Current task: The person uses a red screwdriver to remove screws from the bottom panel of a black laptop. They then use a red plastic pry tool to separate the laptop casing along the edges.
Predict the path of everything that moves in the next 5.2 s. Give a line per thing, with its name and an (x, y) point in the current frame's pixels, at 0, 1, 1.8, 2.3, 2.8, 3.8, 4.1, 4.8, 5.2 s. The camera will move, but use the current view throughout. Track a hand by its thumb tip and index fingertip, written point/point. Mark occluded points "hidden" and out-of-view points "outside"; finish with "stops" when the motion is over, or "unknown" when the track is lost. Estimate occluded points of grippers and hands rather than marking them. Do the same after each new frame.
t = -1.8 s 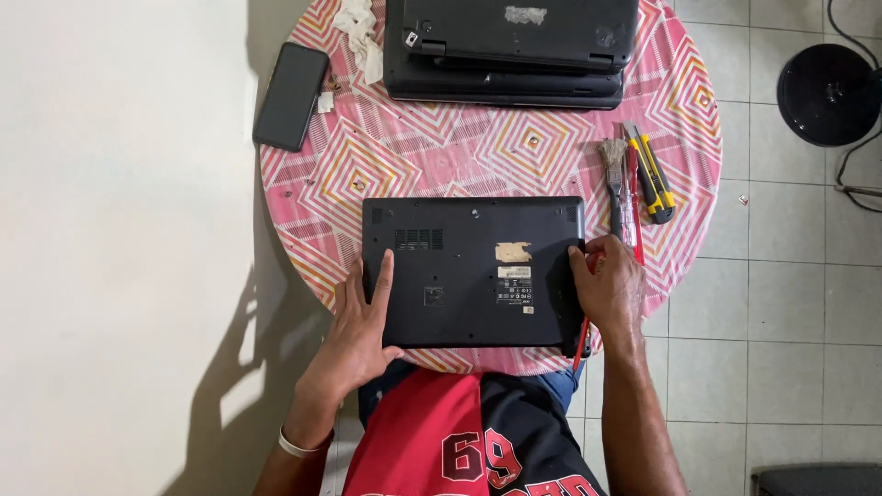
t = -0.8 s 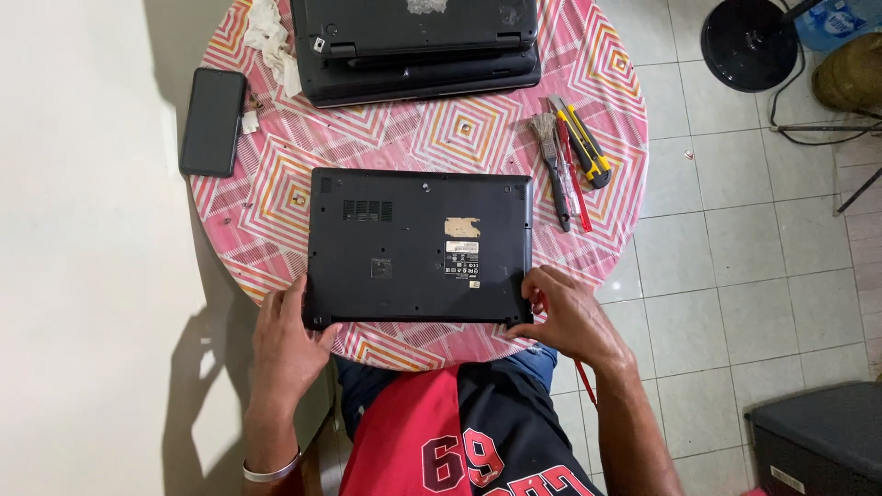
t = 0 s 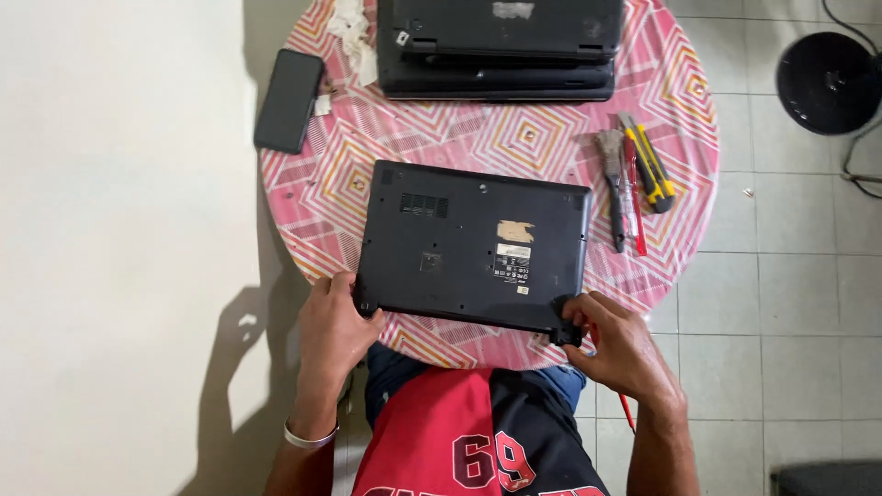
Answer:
black laptop with tan tape patch and label: (473, 248) (482, 258) (494, 264) (483, 274) (482, 275) (488, 280) stops
red screwdriver: (620, 395) (606, 318) (612, 325) (618, 347) (622, 344) (605, 322) (603, 300) (444, 184) (433, 187)
left hand: (378, 316)/(352, 278) (365, 319)/(359, 272) (413, 356)/(369, 277) (392, 341)/(365, 275) (392, 341)/(365, 278) (395, 326)/(368, 293) (380, 291)/(365, 268) (404, 216)/(407, 198) (405, 206)/(431, 190)
right hand: (565, 351)/(563, 314) (577, 261)/(591, 247) (586, 254)/(601, 265) (582, 270)/(594, 293) (583, 269)/(595, 292) (600, 243)/(594, 262) (625, 246)/(624, 237) (463, 181)/(472, 161) (437, 191)/(438, 172)

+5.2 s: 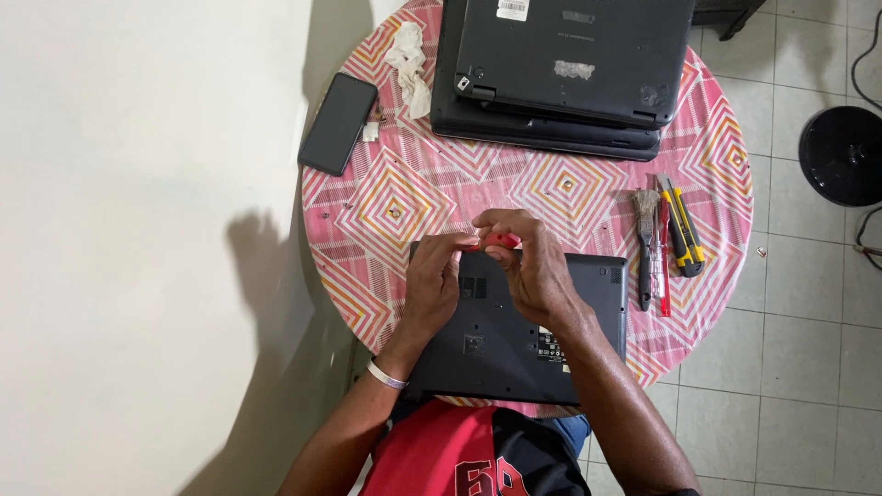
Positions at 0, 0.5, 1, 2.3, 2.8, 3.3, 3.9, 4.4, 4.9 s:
red screwdriver: (485, 242) (475, 237) (459, 238) (436, 236) (401, 237) (390, 240) (393, 246) stops
left hand: (447, 249)/(475, 238) (468, 249)/(469, 245) (466, 252)/(468, 246) (443, 237)/(432, 226) (417, 241)/(415, 234) (417, 241)/(412, 235) (410, 245)/(412, 232) (412, 240)/(410, 240) (414, 244)/(406, 241)
right hand: (488, 247)/(493, 229) (470, 240)/(462, 216) (455, 247)/(454, 249) (441, 240)/(428, 224) (407, 231)/(383, 222) (405, 235)/(369, 229) (391, 246)/(379, 251) (385, 247)/(381, 241) (377, 262)/(372, 225)

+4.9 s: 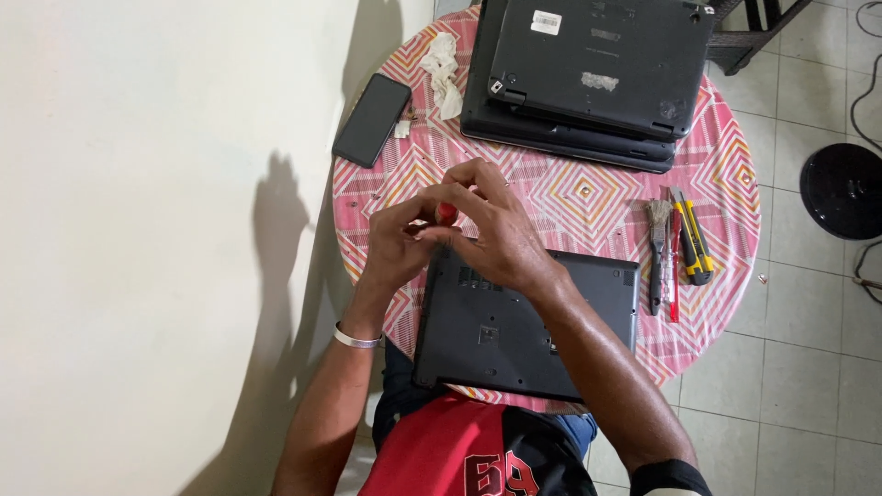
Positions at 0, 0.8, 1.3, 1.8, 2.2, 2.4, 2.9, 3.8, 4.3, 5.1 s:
red screwdriver: (444, 215) (448, 207) (423, 210) (421, 216) (419, 220) (420, 213) (432, 193) (406, 200) (429, 200) (440, 196)
left hand: (452, 223)/(444, 220) (448, 214)/(443, 211) (441, 213)/(427, 216) (438, 228)/(423, 220) (440, 224)/(428, 224) (437, 216)/(421, 221) (445, 212)/(444, 184) (435, 203)/(420, 215) (445, 218)/(445, 197) (457, 212)/(453, 198)
right hand: (423, 231)/(422, 195) (423, 215)/(430, 200) (399, 231)/(404, 198) (413, 241)/(408, 248) (411, 231)/(407, 210) (406, 223)/(415, 206) (422, 195)/(428, 190) (408, 204)/(413, 188) (436, 201)/(408, 193) (437, 201)/(418, 181)

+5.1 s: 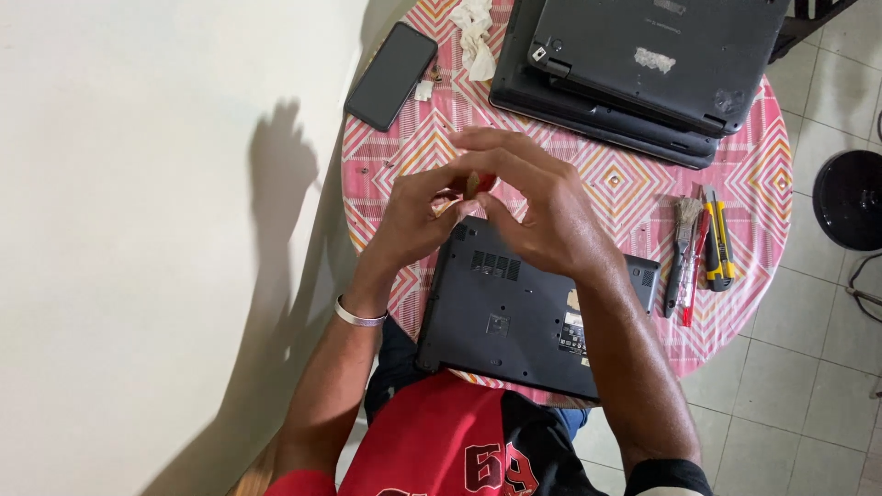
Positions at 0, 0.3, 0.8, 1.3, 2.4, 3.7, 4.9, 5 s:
red screwdriver: (473, 185) (475, 194) (470, 192) (474, 195) (499, 198) (487, 201) (517, 197) (533, 193)
left hand: (481, 198)/(479, 183) (481, 199)/(480, 185) (483, 204)/(478, 181) (484, 210)/(472, 188) (452, 209)/(464, 209) (458, 215)/(462, 209) (455, 223)/(462, 216) (457, 222)/(459, 217)
right hand: (468, 189)/(450, 166) (481, 186)/(455, 185) (456, 216)/(458, 175) (471, 198)/(462, 179) (506, 191)/(492, 169) (500, 197)/(474, 183) (536, 195)/(514, 176) (546, 193)/(530, 169)

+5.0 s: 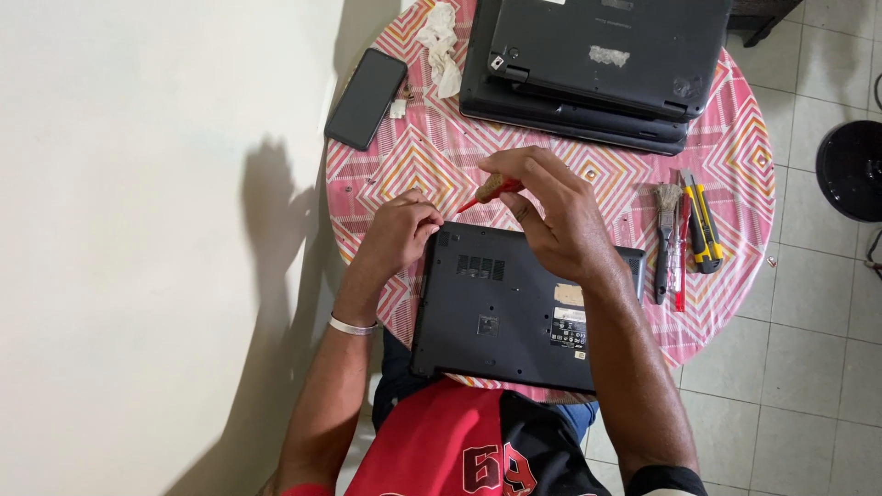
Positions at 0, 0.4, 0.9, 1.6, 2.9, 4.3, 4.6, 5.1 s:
red screwdriver: (487, 192) (491, 239) (483, 238) (486, 239) (486, 239) (637, 374) (647, 373) (643, 380)
left hand: (437, 229)/(439, 224) (436, 228)/(434, 224) (426, 226)/(433, 222) (430, 229)/(432, 233) (370, 196)/(368, 189) (449, 271)/(423, 242) (432, 353)/(420, 264) (414, 352)/(408, 282)
right hand: (500, 191)/(480, 170) (515, 202)/(511, 180) (507, 207)/(505, 191) (505, 208)/(507, 191) (507, 208)/(508, 193) (634, 308)/(643, 306) (642, 313)/(641, 302) (630, 318)/(632, 315)

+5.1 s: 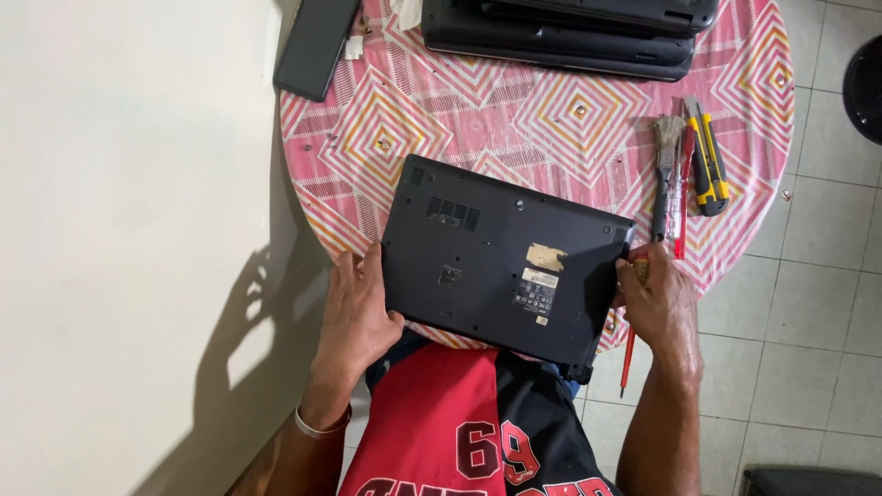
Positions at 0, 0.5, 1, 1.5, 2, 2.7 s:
red screwdriver: (633, 331) (575, 193) (482, 158) (476, 146) (477, 143) (470, 152)
left hand: (389, 316)/(376, 244) (427, 206)/(438, 171) (464, 169)/(475, 162) (468, 170)/(466, 163) (471, 165)/(471, 158) (479, 163)/(464, 172)
right hand: (619, 267)/(623, 264) (596, 197)/(631, 152) (478, 163)/(478, 124) (475, 146)/(469, 111) (473, 139)/(452, 107) (447, 166)/(456, 134)

